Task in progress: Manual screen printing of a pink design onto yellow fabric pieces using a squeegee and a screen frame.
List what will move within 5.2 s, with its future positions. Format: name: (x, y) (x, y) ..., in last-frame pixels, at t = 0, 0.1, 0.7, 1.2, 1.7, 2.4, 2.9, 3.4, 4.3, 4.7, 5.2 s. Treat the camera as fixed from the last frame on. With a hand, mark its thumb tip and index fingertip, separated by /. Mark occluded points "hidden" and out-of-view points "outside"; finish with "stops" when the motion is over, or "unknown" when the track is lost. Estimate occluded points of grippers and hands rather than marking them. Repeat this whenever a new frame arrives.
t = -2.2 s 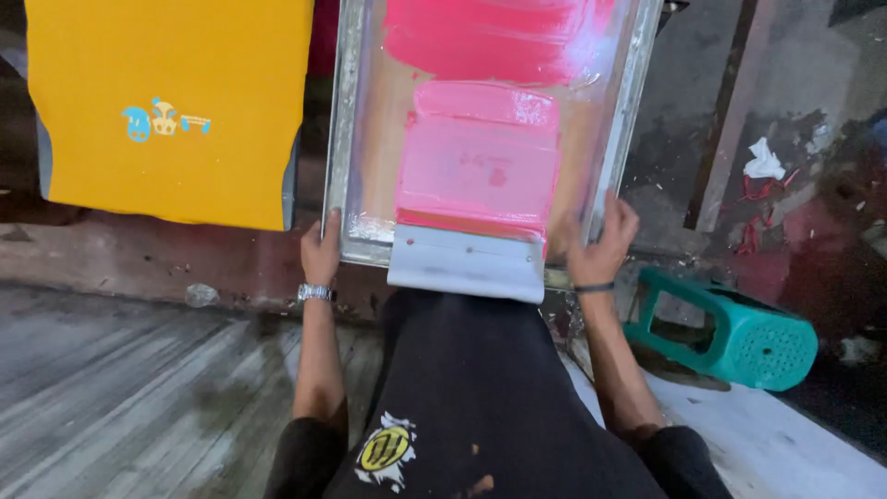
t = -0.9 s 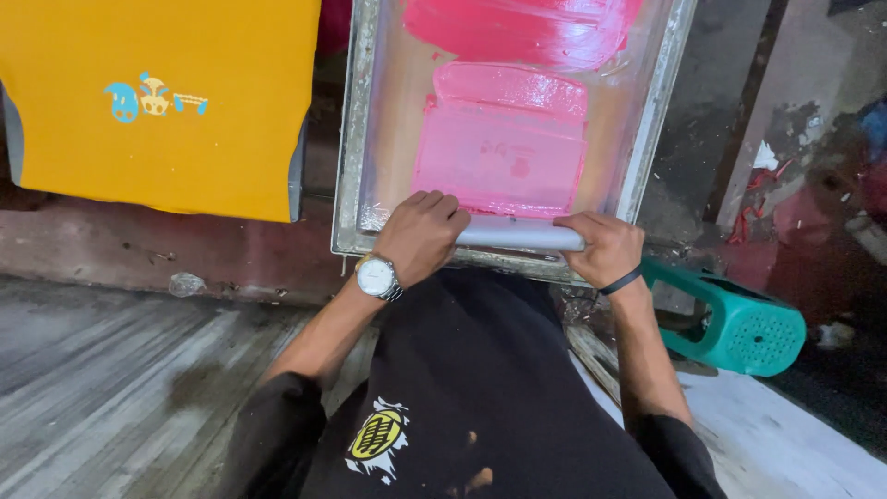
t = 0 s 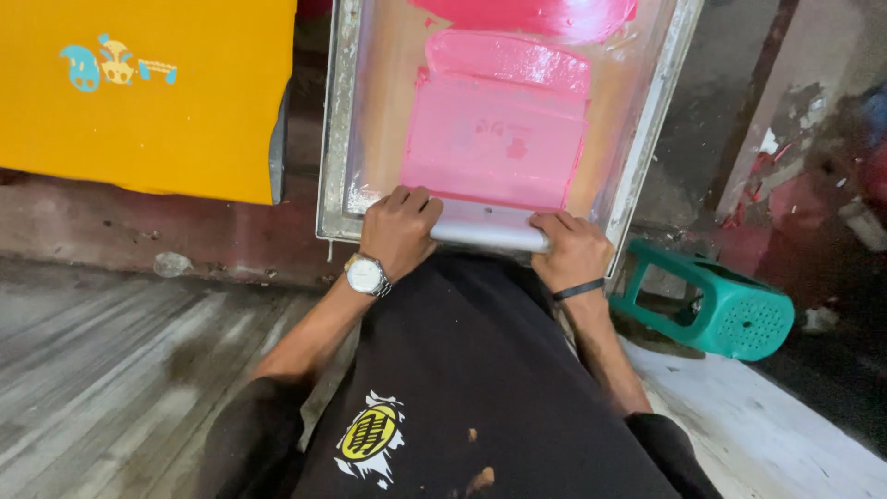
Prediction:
metal screen printing frame with pink ink: (506, 72) (506, 72) (506, 72) (506, 72) (506, 72) (506, 72) (506, 72) (506, 72) (506, 72) (506, 51) (503, 71)
aluminium squeegee: (485, 223) (497, 204) (491, 186) (511, 132) (489, 196) (508, 132) (489, 212) (500, 164) (491, 213) (572, 102) (622, 95)
left hand: (427, 229)/(431, 216) (429, 205)/(437, 187) (435, 193)/(439, 176) (445, 124)/(450, 122) (430, 203)/(438, 185) (443, 140)/(449, 126) (428, 217)/(433, 203) (436, 162)/(444, 154) (422, 207)/(433, 193) (389, 103)/(337, 44) (359, 97)/(335, 100)
right hand: (542, 237)/(533, 226) (547, 217)/(548, 202) (540, 198)/(536, 189) (574, 151)/(561, 134) (539, 199)/(532, 194) (564, 153)/(557, 141) (536, 227)/(534, 209) (551, 183)/(544, 165) (543, 226)/(537, 211) (592, 150)/(614, 142) (610, 135)/(620, 136)

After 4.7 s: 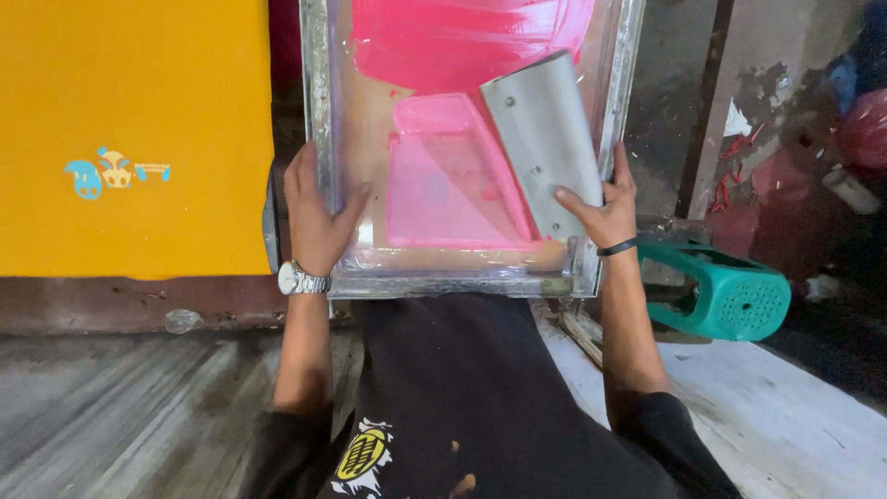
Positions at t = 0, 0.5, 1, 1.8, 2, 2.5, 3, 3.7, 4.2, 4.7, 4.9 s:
metal screen printing frame with pink ink: (468, 108) (467, 114) (472, 116) (446, 86) (479, 102) (520, 104) (536, 106) (542, 109) (547, 111) (689, 89) (674, 87)
aluminium squeegee: (534, 150) (579, 132) (582, 149) (574, 80) (601, 81) (658, 98) (684, 91) (681, 92) (679, 95) (817, 127) (797, 127)
left hand: (365, 186)/(313, 143) (339, 173)/(318, 177) (344, 175)/(327, 179) (339, 206)/(333, 224) (389, 229)/(378, 230) (424, 263)/(390, 286) (437, 257)/(396, 285) (450, 254)/(408, 284) (449, 252)/(417, 267) (536, 177)/(529, 188) (538, 163)/(514, 167)
right hand: (557, 194)/(577, 182) (574, 173)/(584, 171) (586, 205)/(604, 195) (590, 156)/(588, 139) (624, 155)/(606, 145) (671, 166)/(660, 162) (689, 161)/(681, 160) (687, 160)/(677, 159) (691, 165)/(678, 162) (820, 182)/(828, 165) (781, 170)/(790, 161)

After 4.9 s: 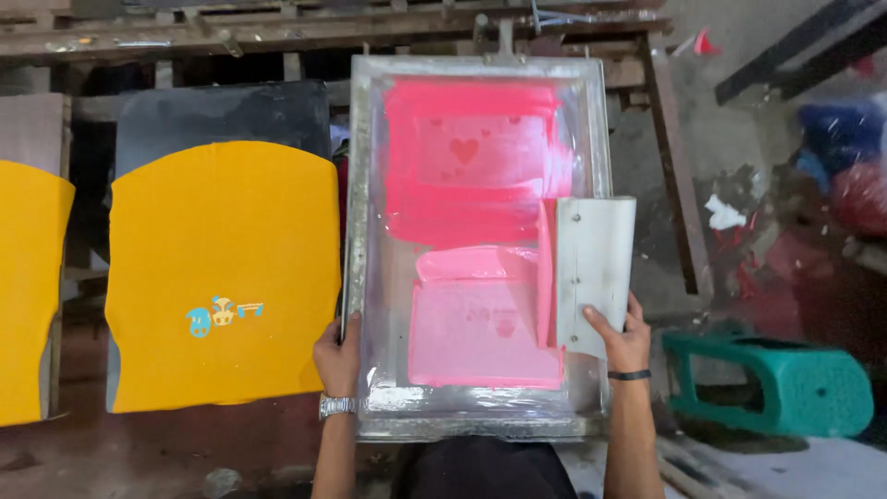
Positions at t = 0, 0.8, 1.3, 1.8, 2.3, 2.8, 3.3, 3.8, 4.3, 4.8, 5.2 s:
metal screen printing frame with pink ink: (478, 249) (320, 257) (309, 265) (309, 265) (309, 265) (309, 265) (309, 265) (312, 273) (286, 261) (261, 252) (267, 247)
aluminium squeegee: (588, 274) (403, 277) (315, 317) (306, 365) (307, 345) (300, 383) (322, 309) (407, 269) (379, 273) (329, 257) (337, 242)
left hand: (358, 315)/(351, 319) (207, 319)/(210, 332) (275, 333)/(274, 317) (258, 381)/(259, 364) (264, 363)/(269, 347) (251, 394)/(259, 382) (192, 345)/(146, 291) (201, 326)/(200, 347) (158, 325)/(161, 341) (149, 312)/(133, 343) (153, 308)/(147, 335)
right hand: (582, 312)/(600, 304) (391, 309)/(431, 288) (357, 329)/(347, 318) (348, 372)/(339, 361) (340, 343)/(337, 352) (339, 380)/(337, 388) (341, 345)/(362, 313) (398, 311)/(409, 314) (366, 313)/(378, 312) (335, 297)/(357, 289) (342, 285)/(359, 281)

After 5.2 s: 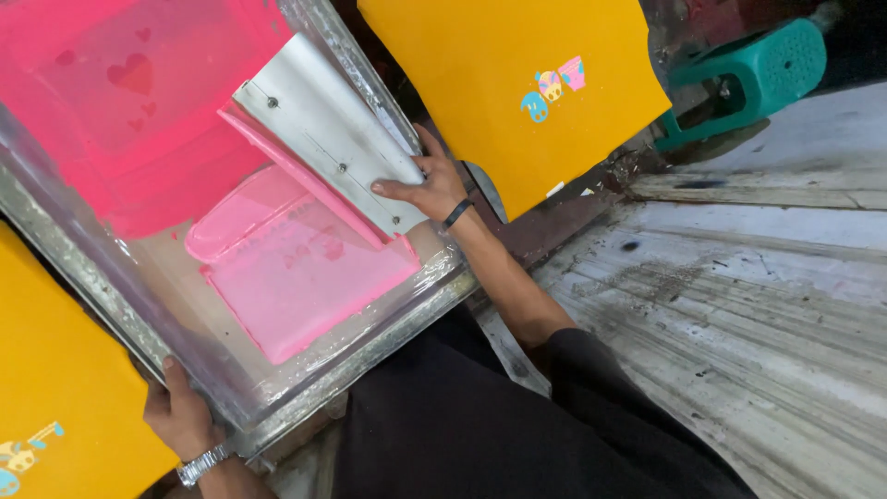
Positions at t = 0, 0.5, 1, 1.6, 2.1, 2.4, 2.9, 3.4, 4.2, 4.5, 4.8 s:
metal screen printing frame with pink ink: (236, 208) (238, 205) (238, 216) (238, 216) (238, 216) (238, 216) (238, 216) (238, 216) (238, 216) (238, 216) (258, 219)
aluminium squeegee: (328, 141) (338, 147) (294, 266) (339, 320) (319, 300) (338, 323) (331, 319) (294, 267) (333, 337) (295, 262) (362, 163)
left hand: (166, 362)/(188, 388) (180, 347)/(196, 378) (262, 305)/(239, 289) (290, 367)/(287, 350) (282, 344)/(275, 328) (286, 361)/(284, 352) (294, 364)/(295, 350) (248, 314)/(245, 306) (284, 377)/(288, 367) (228, 386)/(103, 346) (179, 349)/(192, 363)
right hand: (379, 187)/(383, 173) (383, 189)/(386, 169) (338, 244)/(333, 240) (401, 292)/(378, 286) (371, 281)/(356, 279) (399, 293)/(378, 287) (364, 297)/(363, 301) (357, 240)/(338, 240) (374, 301)/(368, 307) (346, 275)/(367, 242) (382, 196)/(394, 174)

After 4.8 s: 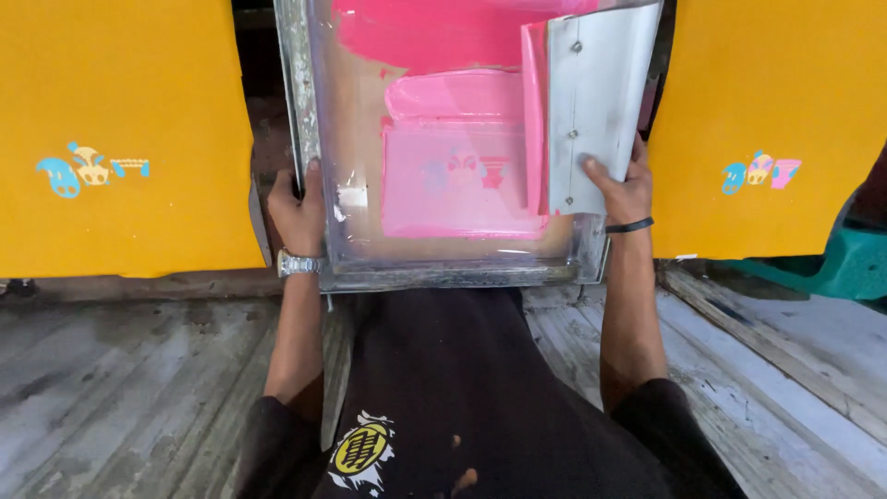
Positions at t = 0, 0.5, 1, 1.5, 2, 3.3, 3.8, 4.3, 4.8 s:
metal screen printing frame with pink ink: (464, 97) (476, 85) (394, 54) (418, 15) (403, 9) (408, 50) stops
aluminium squeegee: (588, 114) (601, 121) (520, 78) (540, 32) (538, 30) (420, 186) (411, 174) (415, 200) (411, 197)
left hand: (314, 165)/(311, 185) (284, 144)/(279, 154) (236, 143)/(240, 172) (240, 113)/(244, 158) (246, 114)/(248, 142) (354, 198)/(355, 183) (353, 188)/(357, 176) (350, 202)/(349, 197) (346, 211)/(356, 202)
right hand: (585, 157)/(601, 143) (590, 179)/(603, 172) (536, 150)/(539, 127) (554, 116)/(548, 110) (548, 107)/(551, 96) (481, 194)/(472, 176) (472, 184)/(464, 180) (479, 206)/(471, 192) (460, 196)/(459, 208)

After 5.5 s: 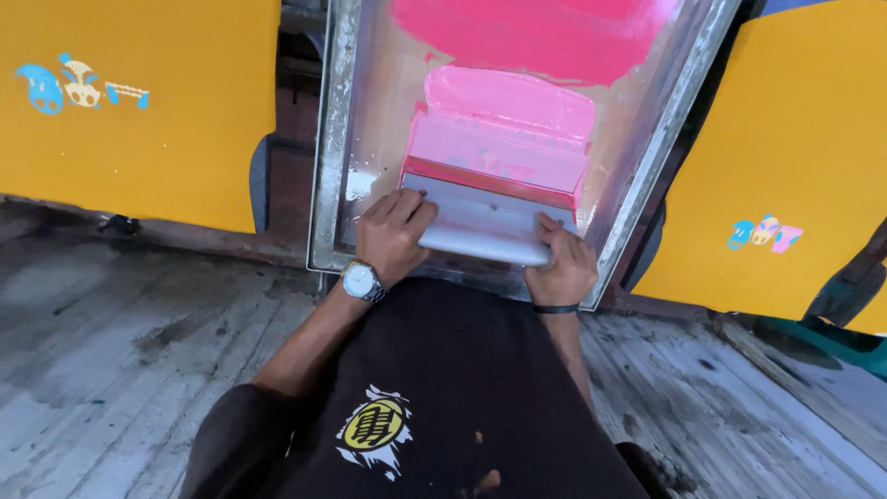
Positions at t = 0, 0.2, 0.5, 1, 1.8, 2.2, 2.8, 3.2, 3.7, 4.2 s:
metal screen printing frame with pink ink: (510, 100) (510, 100) (510, 100) (510, 100) (489, 93) (455, 25) (433, 26) (445, 44) (429, 49) (429, 49)
aluminium squeegee: (489, 219) (480, 242) (473, 261) (494, 208) (621, 159) (572, 93) (551, 78) (579, 108) (445, 132) (409, 226)
left hand: (427, 214)/(430, 215) (415, 240)/(426, 234) (409, 261)/(420, 254) (417, 263)/(429, 187) (303, 139)/(297, 155) (247, 65)/(239, 96) (238, 94)/(220, 139) (259, 104)/(253, 117) (373, 126)/(377, 101) (341, 226)/(352, 218)
right hand: (541, 239)/(536, 238) (532, 252)/(527, 261) (528, 269)/(520, 279) (538, 256)/(560, 241) (586, 208)/(610, 200) (564, 168)/(586, 157) (552, 154)/(557, 147) (555, 160)/(572, 155) (492, 152)/(505, 138) (458, 235)/(455, 241)

